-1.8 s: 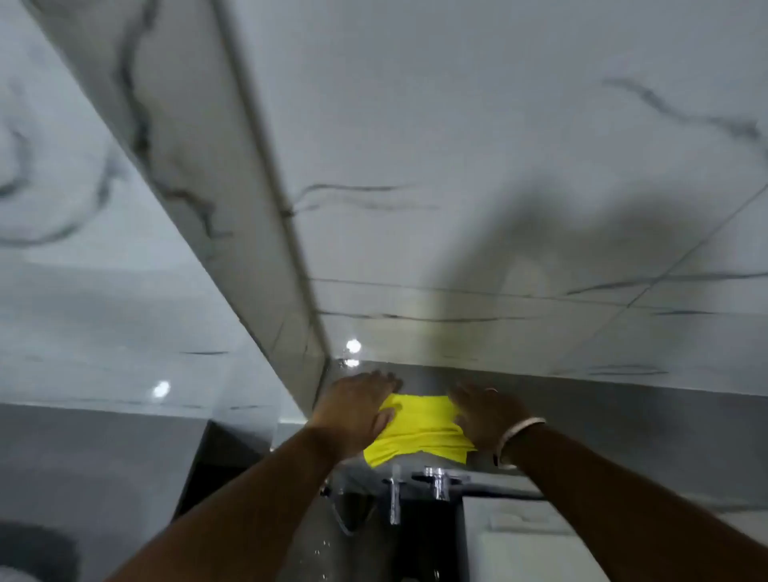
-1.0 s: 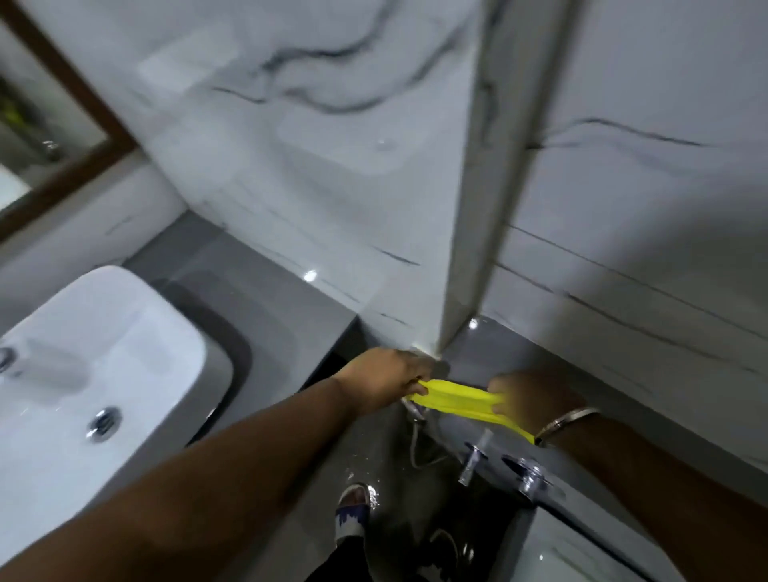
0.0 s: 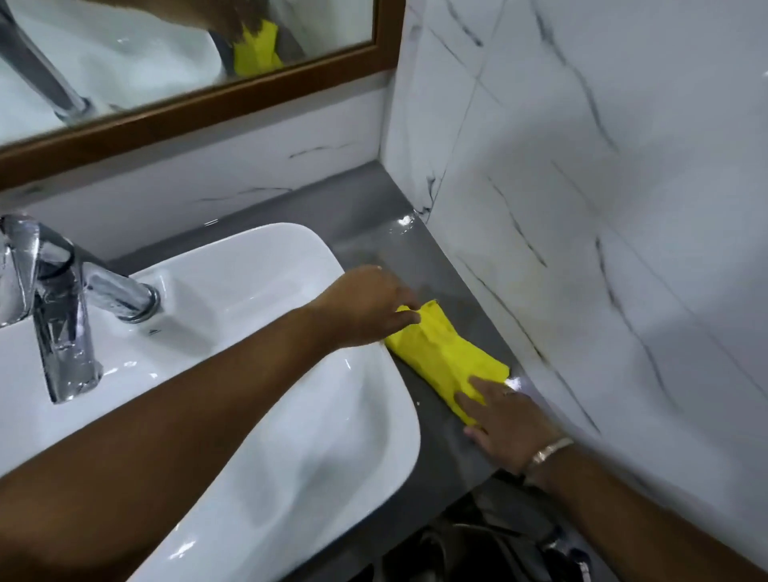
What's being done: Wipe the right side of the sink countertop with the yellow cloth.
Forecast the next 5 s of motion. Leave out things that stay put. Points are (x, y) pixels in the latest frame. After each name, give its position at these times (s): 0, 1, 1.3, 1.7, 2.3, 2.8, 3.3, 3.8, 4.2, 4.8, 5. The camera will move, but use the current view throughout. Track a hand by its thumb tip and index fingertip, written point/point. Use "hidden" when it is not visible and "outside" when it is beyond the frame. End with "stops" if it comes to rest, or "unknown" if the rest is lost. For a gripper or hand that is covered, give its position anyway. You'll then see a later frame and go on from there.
yellow cloth: (444, 358) (394, 250) (433, 361) (392, 284) (385, 290) (415, 325) (440, 351) (435, 375) (467, 375) (438, 479) (434, 482)
left hand: (416, 316)/(406, 313) (412, 388)/(360, 281) (413, 384)/(363, 278) (414, 379)/(368, 273) (414, 379)/(367, 274) (415, 378)/(370, 277) (416, 381)/(371, 282) (413, 382)/(371, 282) (413, 378)/(369, 287) outside/(118, 523) outside/(84, 546)
right hand: (477, 437)/(472, 410) (378, 251)/(371, 226) (419, 371)/(397, 337) (384, 311)/(373, 278) (364, 317)/(355, 281) (385, 330)/(387, 288) (418, 367)/(420, 333) (412, 372)/(419, 337) (443, 372)/(453, 337) (403, 494)/(415, 439) (411, 487)/(419, 438)

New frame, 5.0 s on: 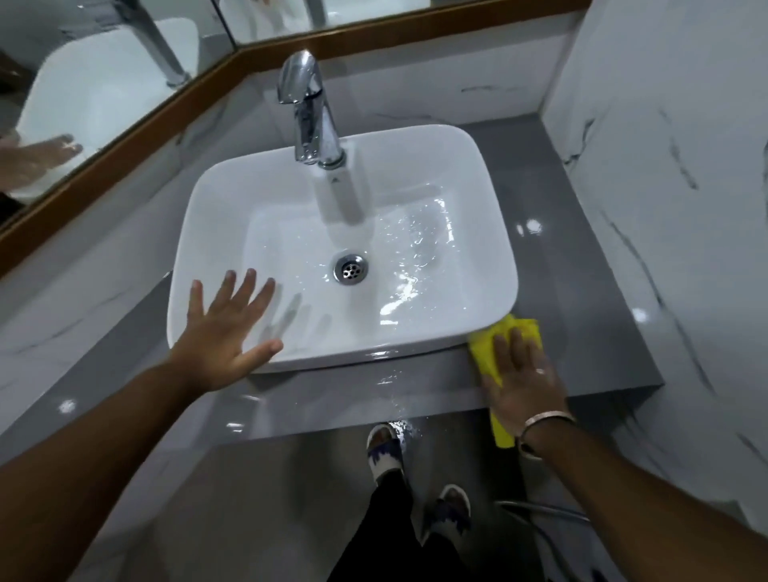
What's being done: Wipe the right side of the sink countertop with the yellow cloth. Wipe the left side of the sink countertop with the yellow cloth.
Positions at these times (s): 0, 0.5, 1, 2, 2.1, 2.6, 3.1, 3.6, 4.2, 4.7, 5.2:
yellow cloth: (510, 372) (359, 403) (305, 404) (489, 376) (434, 384) (335, 414) (353, 404) (178, 437) (147, 429) (135, 414) (147, 435)
left hand: (280, 340)/(268, 282) (276, 338)/(263, 281) (274, 338)/(257, 281) (277, 337)/(263, 282) (277, 337)/(261, 282) (274, 336)/(260, 283) (346, 425)/(350, 402) (192, 429)/(177, 412) (164, 413)/(143, 395) (163, 391)/(124, 387) (171, 418)/(150, 395)
right hand: (487, 371)/(505, 344) (371, 431)/(381, 389) (291, 439)/(304, 396) (479, 395)/(496, 383) (415, 408)/(429, 394) (384, 339)/(397, 302) (387, 320)/(405, 280) (235, 339)/(260, 308) (193, 339)/(221, 311) (201, 338)/(225, 315) (194, 340)/(223, 318)

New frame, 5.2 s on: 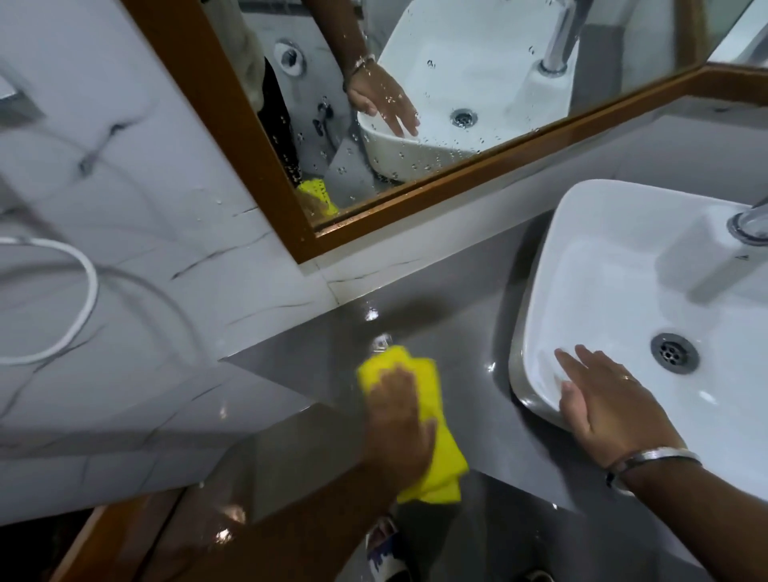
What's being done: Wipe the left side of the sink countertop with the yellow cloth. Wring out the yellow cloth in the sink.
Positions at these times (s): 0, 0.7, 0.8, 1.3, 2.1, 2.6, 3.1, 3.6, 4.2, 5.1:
yellow cloth: (414, 422) (404, 382) (370, 395) (389, 358) (437, 423) (457, 429) outside outside outside outside
left hand: (436, 416)/(412, 376) (400, 376)/(369, 350) (375, 383)/(333, 372) (404, 346)/(361, 326) (403, 431)/(396, 401) (397, 434)/(420, 394) outside (735, 368)/(719, 371) outside outside
right hand: (569, 384)/(562, 356) (571, 383)/(561, 353) (571, 383)/(561, 352) (572, 386)/(563, 349) (454, 479)/(467, 421) (464, 471)/(467, 467) outside outside (764, 356)/(749, 340) outside

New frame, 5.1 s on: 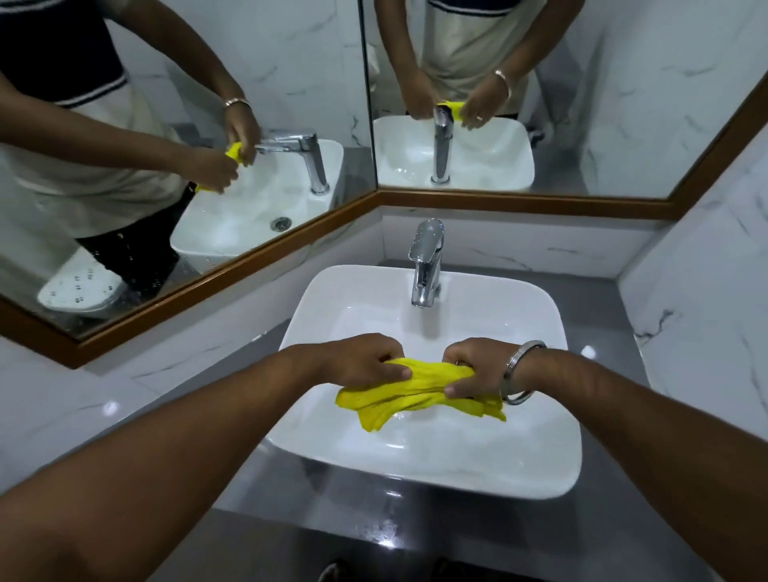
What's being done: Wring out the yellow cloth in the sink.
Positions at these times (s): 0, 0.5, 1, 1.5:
yellow cloth: (418, 389) (429, 370) (399, 372) outside
left hand: (409, 370)/(392, 374) (390, 364)/(388, 341) (359, 345)/(367, 337) (530, 494)/(534, 482)
right hand: (443, 391)/(449, 376) (450, 371)/(451, 347) (465, 376)/(459, 368) outside

